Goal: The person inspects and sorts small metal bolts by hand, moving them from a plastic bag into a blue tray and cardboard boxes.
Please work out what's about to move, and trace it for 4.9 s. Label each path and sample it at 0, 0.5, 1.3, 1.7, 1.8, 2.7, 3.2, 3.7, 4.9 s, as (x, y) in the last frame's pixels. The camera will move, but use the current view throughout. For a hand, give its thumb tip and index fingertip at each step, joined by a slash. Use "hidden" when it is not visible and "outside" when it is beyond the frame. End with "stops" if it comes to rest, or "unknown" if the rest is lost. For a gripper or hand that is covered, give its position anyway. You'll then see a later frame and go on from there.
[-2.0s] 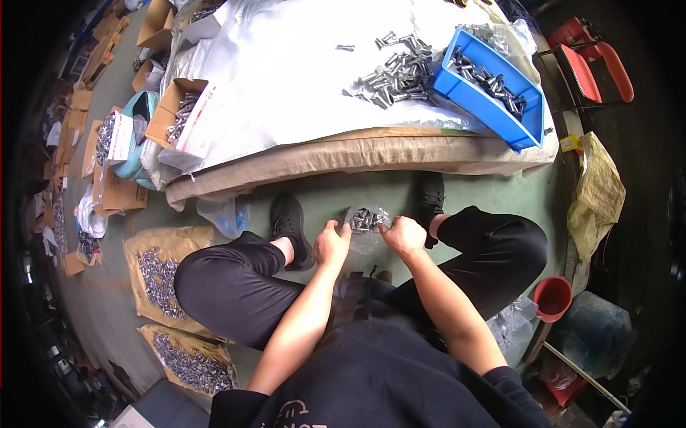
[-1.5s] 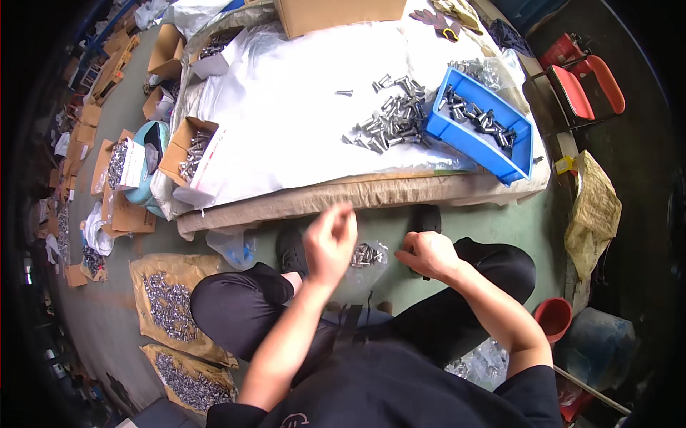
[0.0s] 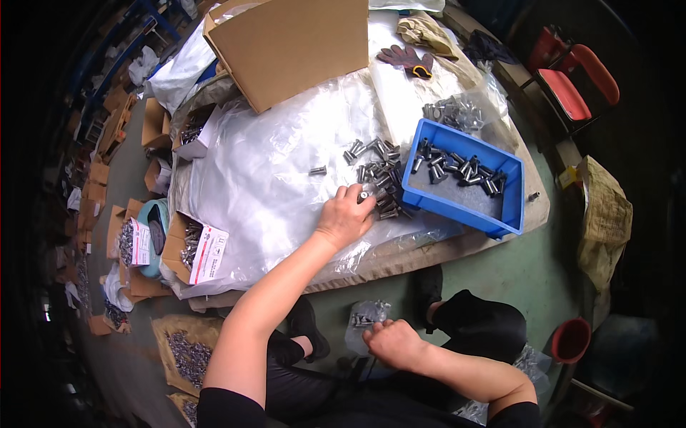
handful of metal bolts: (362, 197) (359, 197) (338, 203) (317, 193) (318, 193) (324, 309) (317, 352) (319, 365) (320, 372)
left hand: (371, 216)/(370, 204) (366, 209)/(364, 200) (343, 209)/(344, 199) (300, 180)/(312, 174) (301, 178)/(314, 172) (296, 282)/(321, 272) (290, 332)/(312, 325) (295, 342)/(311, 341) (300, 351)/(312, 352)
right hand: (379, 344)/(377, 338) (377, 345)/(376, 340) (374, 347)/(373, 342) (375, 348)/(374, 343) (375, 348)/(374, 343) (349, 310)/(350, 312) (332, 364)/(338, 354) (336, 381)/(342, 377) (343, 384)/(344, 374)

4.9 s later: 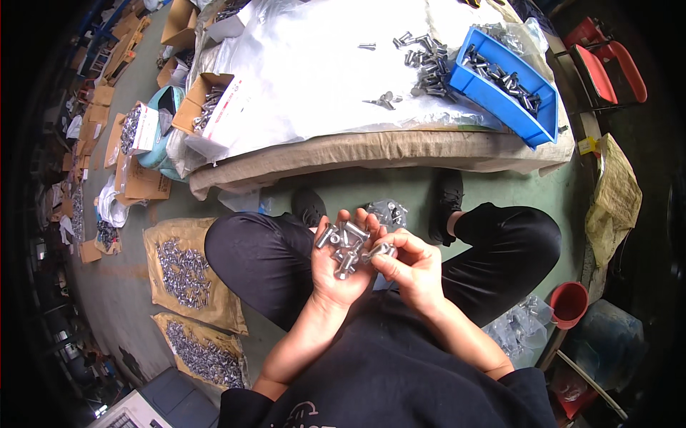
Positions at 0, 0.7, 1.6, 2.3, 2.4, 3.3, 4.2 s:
handful of metal bolts: (345, 246) (332, 250) (352, 257) (351, 250) (352, 250) (363, 258) (349, 267)
left hand: (324, 218)/(342, 215) (317, 221)/(338, 221) (331, 227)/(368, 223) (335, 222)/(366, 219) (339, 223)/(365, 221) (338, 224)/(373, 234) (340, 239)/(357, 231)
right hand: (376, 260)/(378, 246) (441, 181)/(428, 178) (362, 262)/(365, 244) (375, 247)/(388, 247) (369, 250)/(374, 247) (391, 244)/(397, 250) (378, 252)/(382, 246)

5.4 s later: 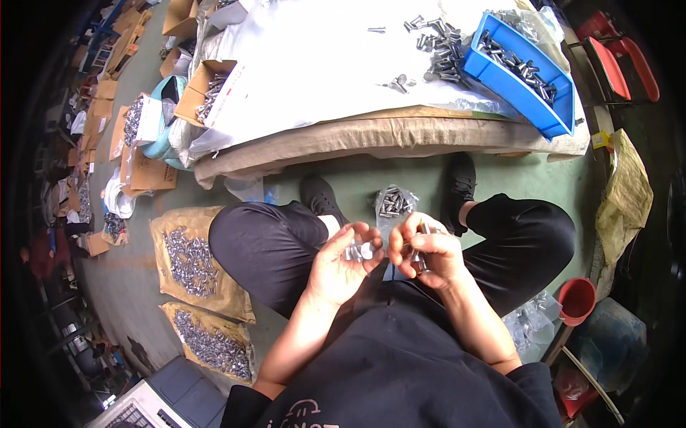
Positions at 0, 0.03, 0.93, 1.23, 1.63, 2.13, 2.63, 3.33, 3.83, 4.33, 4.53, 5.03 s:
handful of metal bolts: (359, 251) (358, 249) (391, 237) (398, 232) (369, 234) (371, 236) (397, 230) (391, 224) (381, 232) (368, 237) (370, 249) (371, 241)
left hand: (349, 234)/(366, 231) (346, 232)/(364, 227) (388, 246)/(396, 222) (371, 222)/(379, 210) (335, 210)/(348, 192) (348, 217)/(356, 202) (379, 218)/(385, 210) (377, 231)/(379, 211) (361, 228)/(363, 205) (341, 243)/(336, 226) (349, 253)/(343, 235) (341, 252)/(341, 227)
right hand: (410, 235)/(409, 238) (405, 238)/(405, 241) (396, 243)/(396, 233) (398, 239)/(404, 232) (357, 241)/(365, 228) (364, 242)/(363, 223) (382, 243)/(383, 230) (417, 215)/(416, 219) (401, 220)/(397, 221) (348, 245)/(352, 230) (349, 255)/(355, 239) (351, 246)/(357, 230)

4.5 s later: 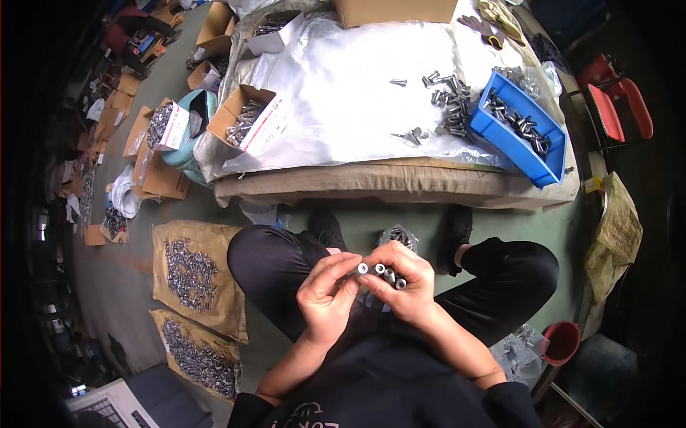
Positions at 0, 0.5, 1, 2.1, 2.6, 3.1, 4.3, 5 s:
handful of metal bolts: (381, 273) (381, 267) (356, 280) (386, 293) (381, 290) (381, 293) (383, 296) (391, 292)
left hand: (361, 276)/(358, 259) (354, 274)/(355, 253) (354, 249)/(389, 243) (381, 267)/(386, 275) (376, 269)/(392, 269) (379, 269)/(388, 274) (386, 269)/(393, 278) (393, 269)/(403, 274)
right hand: (362, 277)/(369, 263) (364, 270)/(371, 256) (355, 287)/(357, 274) (380, 264)/(388, 259) (386, 261)/(392, 256) (390, 260)/(394, 255) stops

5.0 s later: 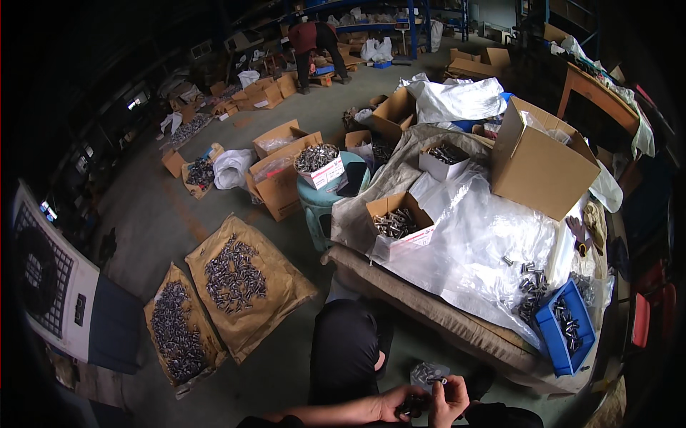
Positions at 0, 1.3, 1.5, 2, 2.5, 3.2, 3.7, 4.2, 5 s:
handful of metal bolts: (412, 407) (411, 407) (411, 407) (411, 407) (411, 406) (399, 379) (408, 390) (409, 385) (406, 382)
left hand: (424, 392)/(428, 398) (425, 391)/(424, 399) (426, 391)/(424, 399) (426, 392)/(425, 399) (426, 391)/(425, 398) (401, 348)/(413, 372) (410, 357)/(415, 383) (425, 394)/(422, 387) (417, 390)/(421, 378)

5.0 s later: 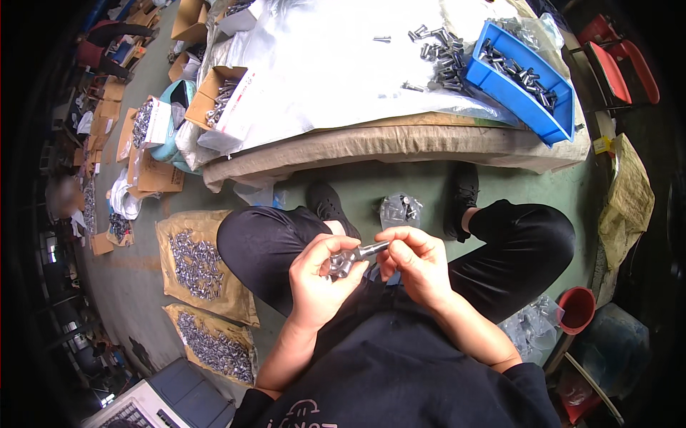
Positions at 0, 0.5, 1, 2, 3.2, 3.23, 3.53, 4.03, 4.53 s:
left hand: (362, 264)/(354, 247) (362, 267)/(355, 243) (360, 263)/(354, 249) (361, 264)/(357, 242) (347, 253)/(352, 233) (348, 254)/(352, 233) (358, 262)/(357, 233) (332, 238)/(354, 232) (343, 248)/(350, 239)
right hand: (390, 249)/(381, 238) (384, 254)/(377, 238) (373, 263)/(379, 257) (377, 255)/(373, 238) (371, 260)/(369, 239) (371, 260)/(370, 239) (377, 255)/(373, 236) (355, 274)/(357, 263) (364, 264)/(365, 246)

